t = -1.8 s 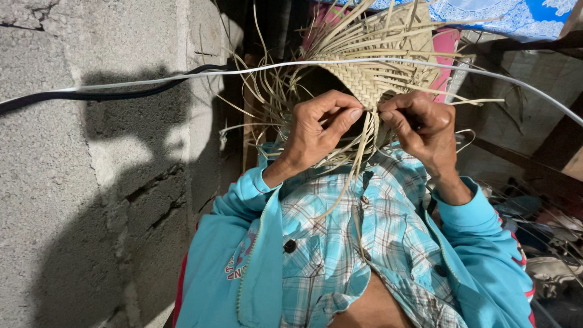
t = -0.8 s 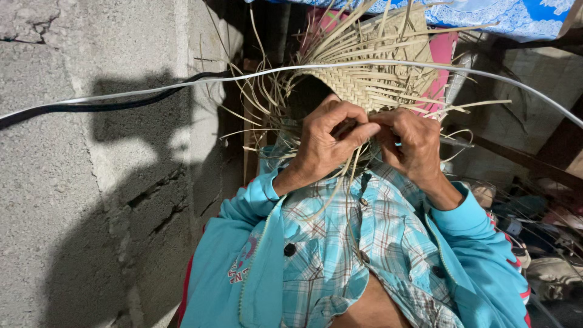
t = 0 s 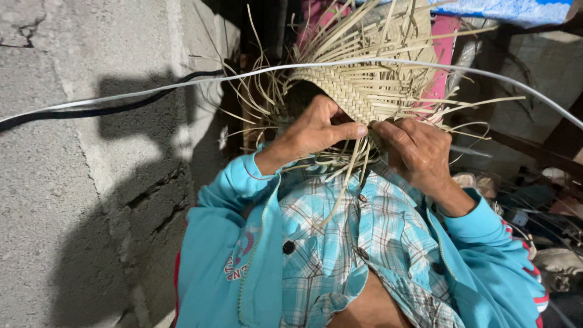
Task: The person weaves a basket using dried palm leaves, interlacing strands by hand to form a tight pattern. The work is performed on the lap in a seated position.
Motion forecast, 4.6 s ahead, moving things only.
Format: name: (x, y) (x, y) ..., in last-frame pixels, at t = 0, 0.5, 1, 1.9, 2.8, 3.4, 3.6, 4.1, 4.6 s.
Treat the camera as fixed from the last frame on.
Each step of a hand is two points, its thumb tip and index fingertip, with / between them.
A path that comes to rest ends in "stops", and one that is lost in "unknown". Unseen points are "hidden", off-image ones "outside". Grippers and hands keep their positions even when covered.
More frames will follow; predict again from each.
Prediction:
thin metal weaving tool: (465, 150) (474, 158) (486, 172) hidden (499, 160) (493, 171) (480, 160) (488, 157) (487, 160)
left hand: (361, 132)/(374, 118) (364, 133)/(377, 115) (369, 137)/(372, 141) (358, 124)/(354, 139) (363, 128)/(365, 132) (366, 126)/(365, 126) (363, 124)/(363, 128) (362, 121)/(368, 121) (364, 122)/(365, 120)
right hand: (383, 141)/(378, 122) (396, 148)/(380, 126) (412, 157)/(388, 135) (547, 145)/(567, 127) (413, 151)/(383, 125) (398, 143)/(379, 122) (386, 141)/(374, 118) (403, 151)/(378, 120) (395, 144)/(376, 121)

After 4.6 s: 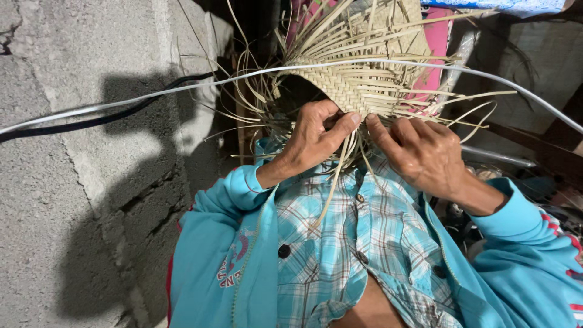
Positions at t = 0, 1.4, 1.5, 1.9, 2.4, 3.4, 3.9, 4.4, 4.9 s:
thin metal weaving tool: (486, 154) (471, 141) (462, 146) (461, 143) hidden hidden hidden hidden hidden
left hand: (359, 119)/(360, 116) (354, 114)/(360, 112) (353, 115)/(360, 115) (355, 117)/(361, 115) (356, 120)/(364, 118) (332, 152)/(330, 154) (344, 125)/(345, 121) (346, 127)/(349, 124) (351, 122)/(349, 121)
right hand: (391, 140)/(371, 116) (384, 137)/(369, 114) (383, 136)/(370, 114) (387, 135)/(376, 121) (382, 126)/(381, 125) (373, 119)/(375, 115) (375, 118)/(380, 115) stops

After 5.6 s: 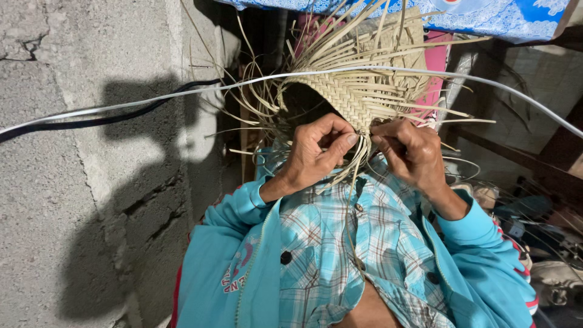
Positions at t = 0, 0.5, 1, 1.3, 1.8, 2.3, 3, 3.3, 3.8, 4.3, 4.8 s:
thin metal weaving tool: hidden hidden hidden hidden (462, 160) (460, 164) (458, 169) (457, 171) (463, 185) (466, 181) (468, 177)
left hand: (354, 138)/(351, 139) (355, 137)/(352, 137) (354, 138)/(352, 140) (356, 139)/(353, 139) (358, 133)/(355, 135) (360, 141)/(361, 128) (363, 148)/(369, 141) (364, 147)/(370, 143) (366, 152)/(371, 150) (353, 135)/(345, 149) (352, 130)/(343, 150)
right hand: (375, 138)/(379, 133) (384, 144)/(376, 133) (382, 138)/(381, 134) (382, 136)/(382, 135) (374, 147)/(373, 133) (387, 144)/(379, 131) (391, 159)/(375, 137) (393, 167)/(372, 139) (401, 175)/(380, 145) (451, 156)/(439, 135) (479, 165)/(471, 135)

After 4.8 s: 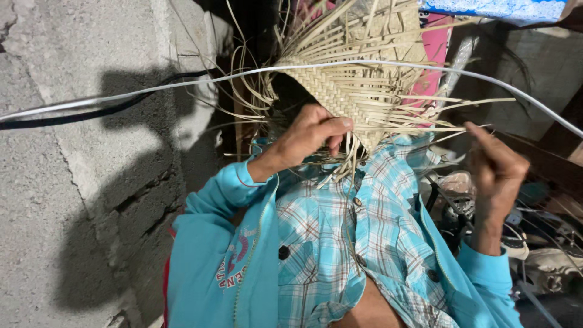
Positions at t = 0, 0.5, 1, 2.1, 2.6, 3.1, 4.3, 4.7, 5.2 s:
partly woven palm-leaf basket: (350, 78) (352, 83) (350, 81) (350, 77) (351, 74) (351, 74) (349, 69) stops
thin metal weaving tool: (471, 170) (474, 165) (476, 163) (473, 166) (446, 156) (461, 146) (450, 132) stops
left hand: (351, 122)/(341, 143) (355, 130)/(359, 125) (355, 131)/(357, 127) (351, 129)/(351, 128) (350, 128)/(355, 127) (351, 128)/(356, 128) (345, 124)/(349, 117) (344, 135)/(343, 131) (347, 129)/(345, 128)
right hand: (481, 157)/(474, 125) (398, 157)/(372, 136) (394, 151)/(367, 126) (381, 147)/(364, 127) (378, 146)/(368, 128) (373, 141)/(367, 127) (374, 121)/(370, 119) (378, 120)/(371, 118) (374, 124)/(372, 124)

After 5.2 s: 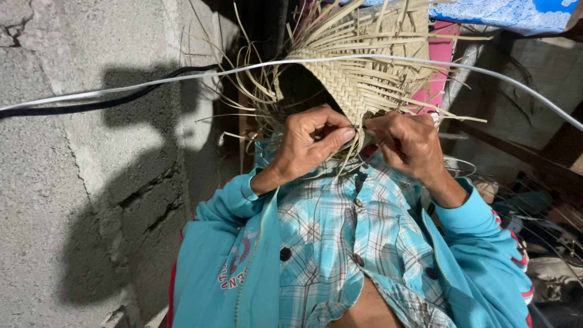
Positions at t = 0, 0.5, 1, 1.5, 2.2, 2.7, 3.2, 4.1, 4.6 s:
thin metal weaving tool: (452, 139) (452, 139) (457, 147) (457, 165) (472, 179) (472, 169) (462, 167) (450, 155) (452, 148)
left hand: (350, 134)/(348, 132) (352, 131)/(347, 129) (354, 132)/(346, 120) (353, 145)/(366, 126) (350, 134)/(349, 138) (355, 134)/(360, 131) (356, 136)/(357, 134) (355, 132)/(362, 128) (347, 128)/(348, 119)
right hand: (377, 129)/(374, 129) (382, 135)/(373, 126) (379, 139)/(372, 127) (387, 156)/(368, 134) (411, 157)/(382, 132) (398, 159)/(377, 134) (390, 158)/(370, 131) (381, 146)/(366, 128) (381, 135)/(376, 126)

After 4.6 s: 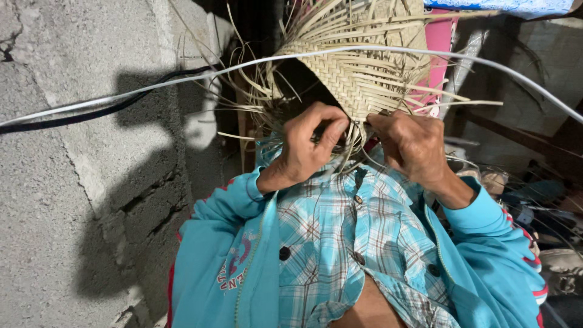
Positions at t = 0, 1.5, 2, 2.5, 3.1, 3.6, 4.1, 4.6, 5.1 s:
thin metal weaving tool: (455, 141) (457, 136) (461, 138) (458, 138) (458, 141) (456, 147) (453, 161) (454, 165) (468, 171)
left hand: (348, 123)/(348, 114) (352, 134)/(349, 129) (352, 133)/(347, 130) (355, 131)/(350, 120) (362, 138)/(353, 132) (356, 139)/(362, 124) (355, 141)/(367, 130) (358, 140)/(358, 141) (346, 129)/(343, 139)
right hand: (382, 130)/(377, 120) (378, 129)/(376, 127) (385, 142)/(372, 126) (381, 136)/(371, 126) (379, 138)/(373, 126) (380, 134)/(375, 125) (384, 147)/(370, 127) (384, 159)/(364, 129) (403, 157)/(378, 129)

